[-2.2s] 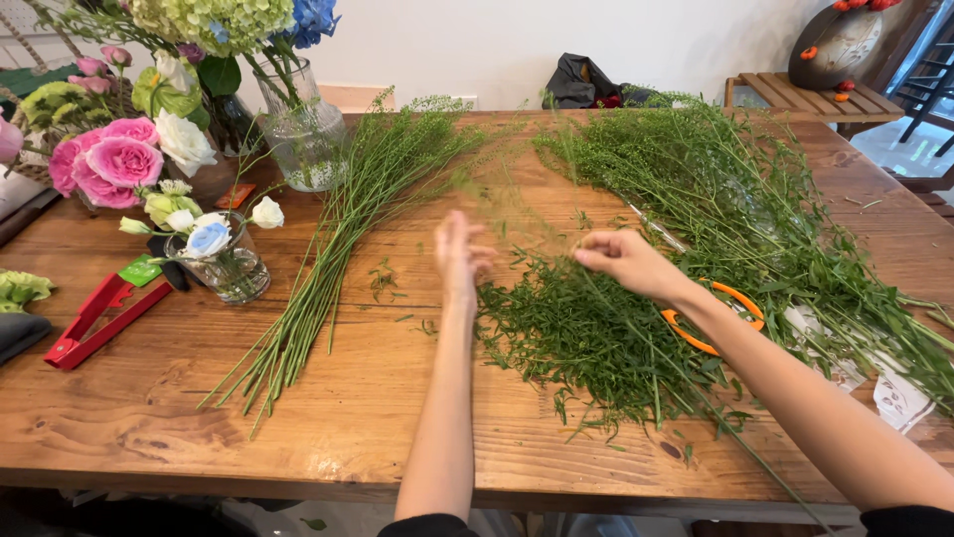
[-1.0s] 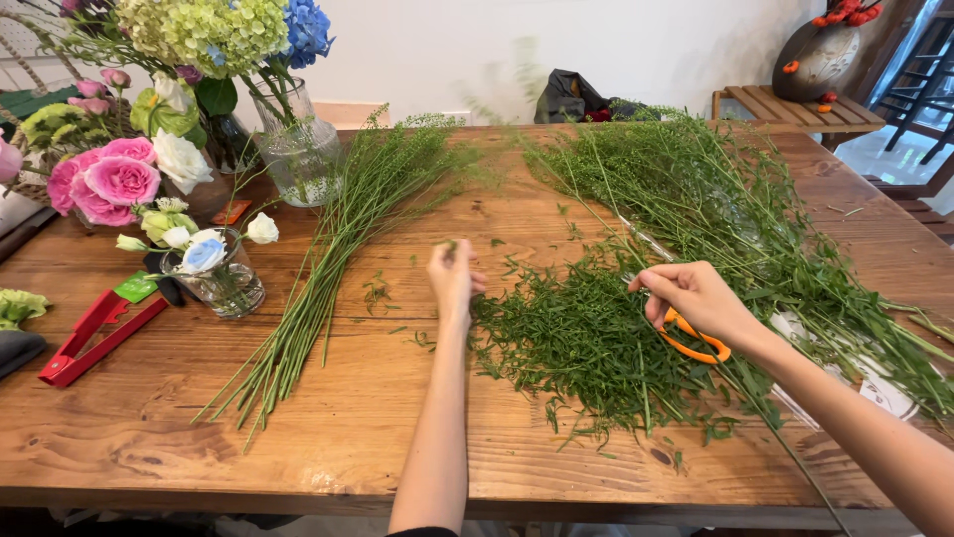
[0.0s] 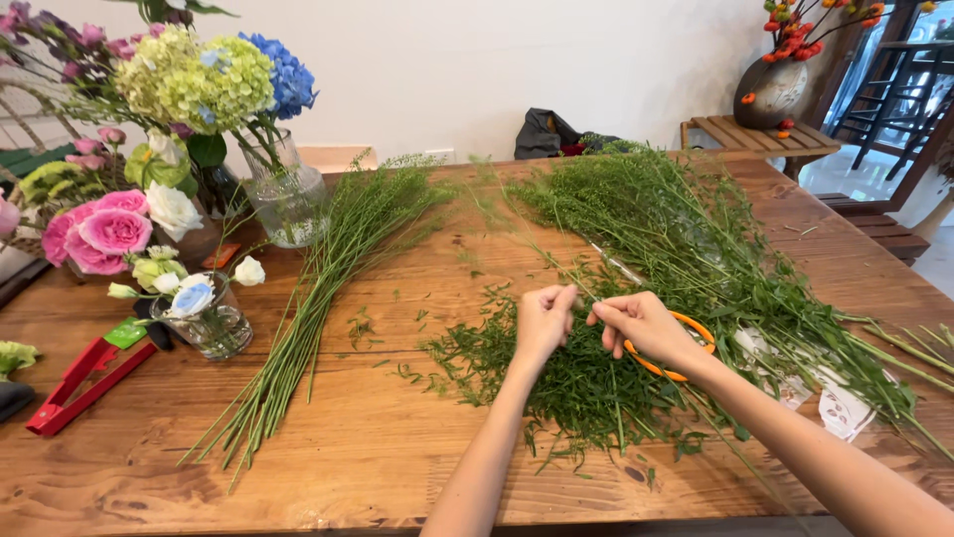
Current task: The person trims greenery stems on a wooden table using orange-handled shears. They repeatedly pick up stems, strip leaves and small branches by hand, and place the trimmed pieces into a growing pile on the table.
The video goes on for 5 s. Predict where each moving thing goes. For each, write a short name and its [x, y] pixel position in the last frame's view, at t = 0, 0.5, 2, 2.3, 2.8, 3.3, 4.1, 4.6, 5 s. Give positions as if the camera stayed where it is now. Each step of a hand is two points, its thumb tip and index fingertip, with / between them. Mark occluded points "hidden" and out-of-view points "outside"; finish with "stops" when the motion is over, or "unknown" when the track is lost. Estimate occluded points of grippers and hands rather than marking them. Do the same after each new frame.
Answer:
long thin green stem: [581, 295] [610, 273] [584, 298] [586, 297] [586, 299] [586, 299] [590, 301] [581, 305] [582, 305]
left hand: [572, 287]/[583, 301] [572, 324]/[560, 315] [387, 244]/[399, 236] [437, 251]/[452, 228] [454, 251]/[459, 235] [431, 255]/[444, 249] [412, 268]/[417, 264] [480, 270]/[479, 267] [451, 239]/[452, 278]
right hand: [592, 309]/[584, 322] [615, 290]/[601, 300] [665, 323]/[659, 342] [666, 334]/[663, 356] [667, 332]/[665, 354] [664, 336]/[660, 359] [669, 337]/[669, 361] [655, 339]/[655, 363] [648, 350]/[665, 377]

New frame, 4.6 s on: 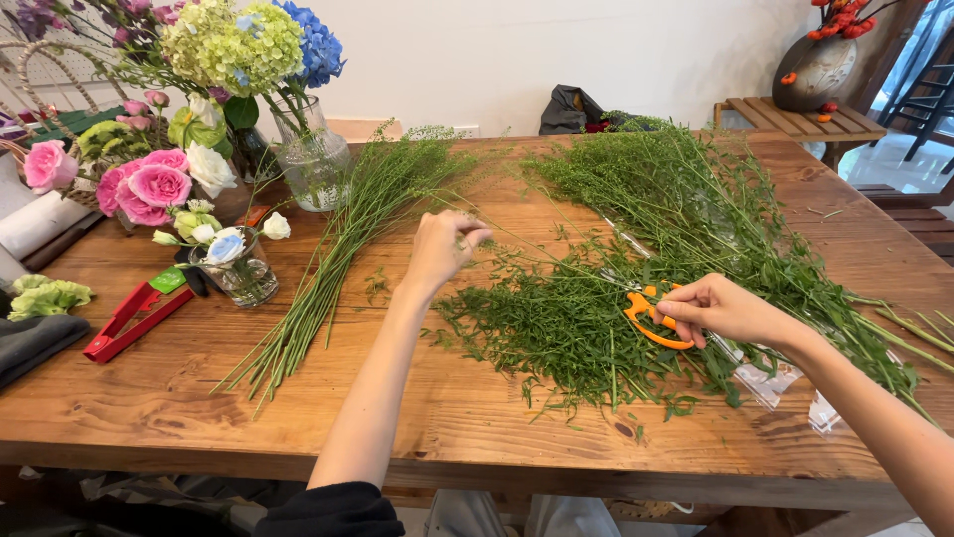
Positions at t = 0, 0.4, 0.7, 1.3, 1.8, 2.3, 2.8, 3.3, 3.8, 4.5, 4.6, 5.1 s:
orange-handled shears: [647, 310] [647, 310] [647, 310] [647, 310] [647, 310] [647, 310] [647, 310] [644, 314] [655, 273] [669, 311] [670, 311] [689, 306]
long thin green stem: [589, 273] [589, 272] [629, 250] [603, 239] [607, 248] [692, 187] [495, 211] [365, 246] [459, 186] [542, 178] [534, 178] [547, 169]
left hand: [493, 236]/[492, 233] [467, 205]/[466, 243] [421, 243]/[416, 239] [486, 218]/[503, 221] [492, 216]/[503, 222] [623, 253]/[624, 261] [466, 275]/[474, 276] [346, 284]/[357, 285] [453, 221]/[467, 223] [558, 198]/[561, 198] [550, 200]/[554, 200] [564, 204]/[569, 208]
right hand: [659, 309]/[657, 333] [651, 318]/[665, 345] [695, 293]/[687, 315] [667, 284]/[661, 308] [666, 286]/[663, 312] [690, 180]/[671, 189] [610, 283]/[611, 266] [654, 326]/[652, 282] [641, 291]/[641, 263] [641, 332]/[645, 307] [648, 332]/[650, 303] [659, 320]/[667, 266]

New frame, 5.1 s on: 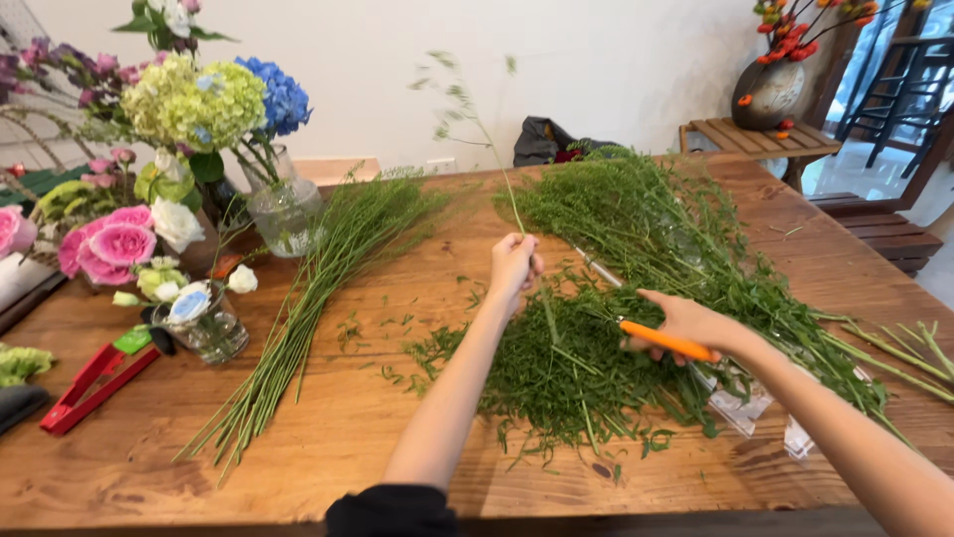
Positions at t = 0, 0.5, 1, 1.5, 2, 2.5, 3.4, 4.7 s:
orange-handled shears: [653, 337] [616, 326] [622, 344] stops
long thin green stem: [513, 206] [463, 226] [475, 266] [510, 295] [514, 295] [521, 294] [474, 271] [511, 299]
left hand: [531, 239]/[537, 242] [432, 291]/[437, 291] [375, 358]/[379, 373] [370, 384]/[376, 397] [373, 379]/[378, 393] [361, 370]/[366, 384] [360, 372]/[372, 382] [429, 361]/[439, 376]
right hand: [629, 350]/[635, 295] [611, 344]/[619, 285] [635, 250]/[625, 240] [678, 231]/[672, 220] [682, 231]/[667, 228] [692, 238]/[692, 240] [626, 259]/[609, 266] [545, 279]/[535, 287]

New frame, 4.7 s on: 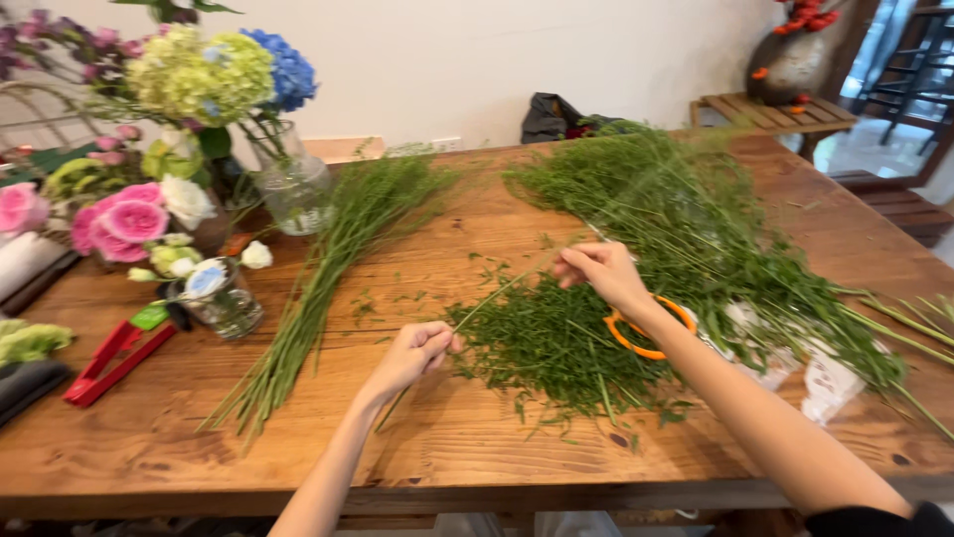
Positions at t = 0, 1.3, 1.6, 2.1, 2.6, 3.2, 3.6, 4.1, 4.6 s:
orange-handled shears: [641, 325] [631, 320] [636, 311] [645, 321] [645, 321] [642, 326] [635, 307] [616, 248] [699, 267]
long thin green stem: [529, 272] [323, 203] [342, 176] [422, 218] [425, 255] [318, 227] hidden hidden hidden
left hand: [449, 333]/[458, 347] [277, 299]/[292, 298] [288, 295]/[302, 290] [314, 323]/[329, 334] [258, 346]/[273, 356] [273, 303]/[275, 307] [385, 310]/[374, 305] [569, 258]/[558, 250] [582, 293]/[589, 296]
right hand: [564, 252]/[553, 260] [650, 344]/[637, 299] [640, 323]/[637, 290] [606, 236]/[651, 185] [623, 230]/[612, 248] [639, 322]/[638, 269] [643, 314]/[633, 288] [588, 265]/[591, 231] [673, 274]/[669, 258]

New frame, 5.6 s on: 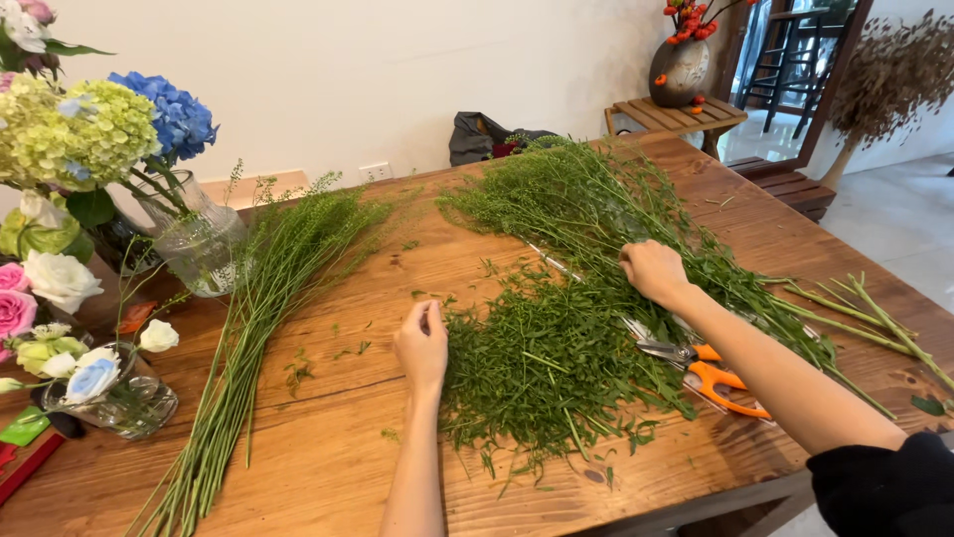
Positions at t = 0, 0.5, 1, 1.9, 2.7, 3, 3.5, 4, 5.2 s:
long thin green stem: hidden [630, 221] [653, 215] [510, 317] [472, 309] [500, 312] [509, 305] [470, 297] [463, 328]
left hand: [436, 306]/[442, 306] [441, 307]/[448, 307] [449, 307]/[456, 309] [437, 288]/[451, 285] [417, 291]/[440, 288] [379, 299]/[398, 298] [427, 295]/[442, 286] [459, 296]/[458, 287] [354, 305]/[373, 289]
right hand: [623, 265]/[624, 264] [624, 215]/[626, 215] [663, 200]/[664, 199] [584, 335]/[575, 327] [499, 315]/[519, 331] [605, 304]/[621, 327] [567, 249]/[562, 243] [457, 276]/[450, 282] [488, 328]/[482, 331]

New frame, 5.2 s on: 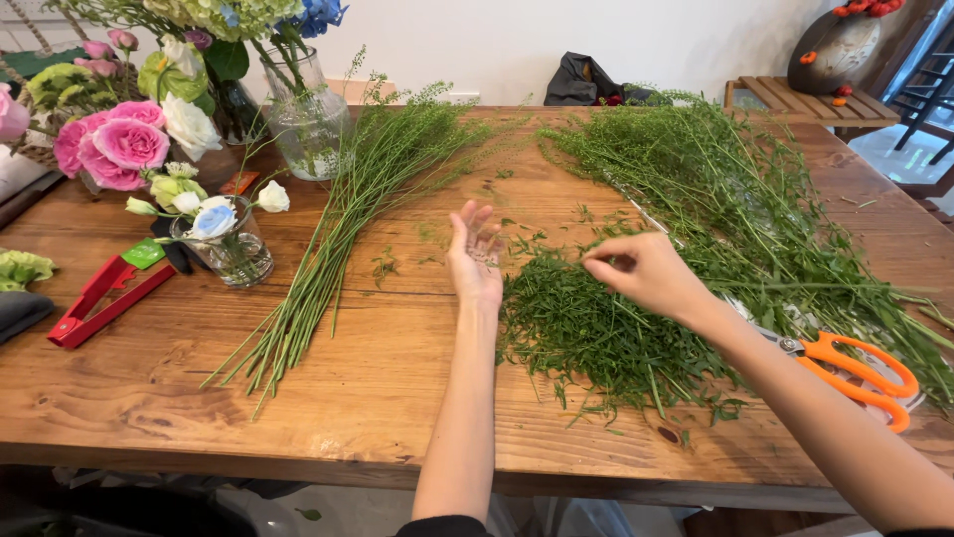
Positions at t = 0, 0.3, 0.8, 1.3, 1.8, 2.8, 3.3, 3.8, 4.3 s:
long thin green stem: [559, 261] [547, 261] [529, 254] [567, 256] [545, 252] [597, 257] [609, 250] [602, 258] [728, 155]
left hand: [454, 214]/[474, 203] [498, 210]/[522, 205] [497, 213]/[518, 213] [509, 213]/[524, 212] [525, 220]/[536, 215] [569, 245]/[571, 221] [502, 226]/[503, 226] [565, 237]/[568, 246] [599, 233]/[593, 235]
right hand: [589, 266]/[580, 267] [560, 243]/[550, 226] [533, 247]/[529, 255] [587, 253]/[577, 256] [533, 240]/[524, 245] [624, 263]/[613, 258] [650, 254]/[640, 248] [634, 268]/[622, 264] [725, 162]/[710, 160]

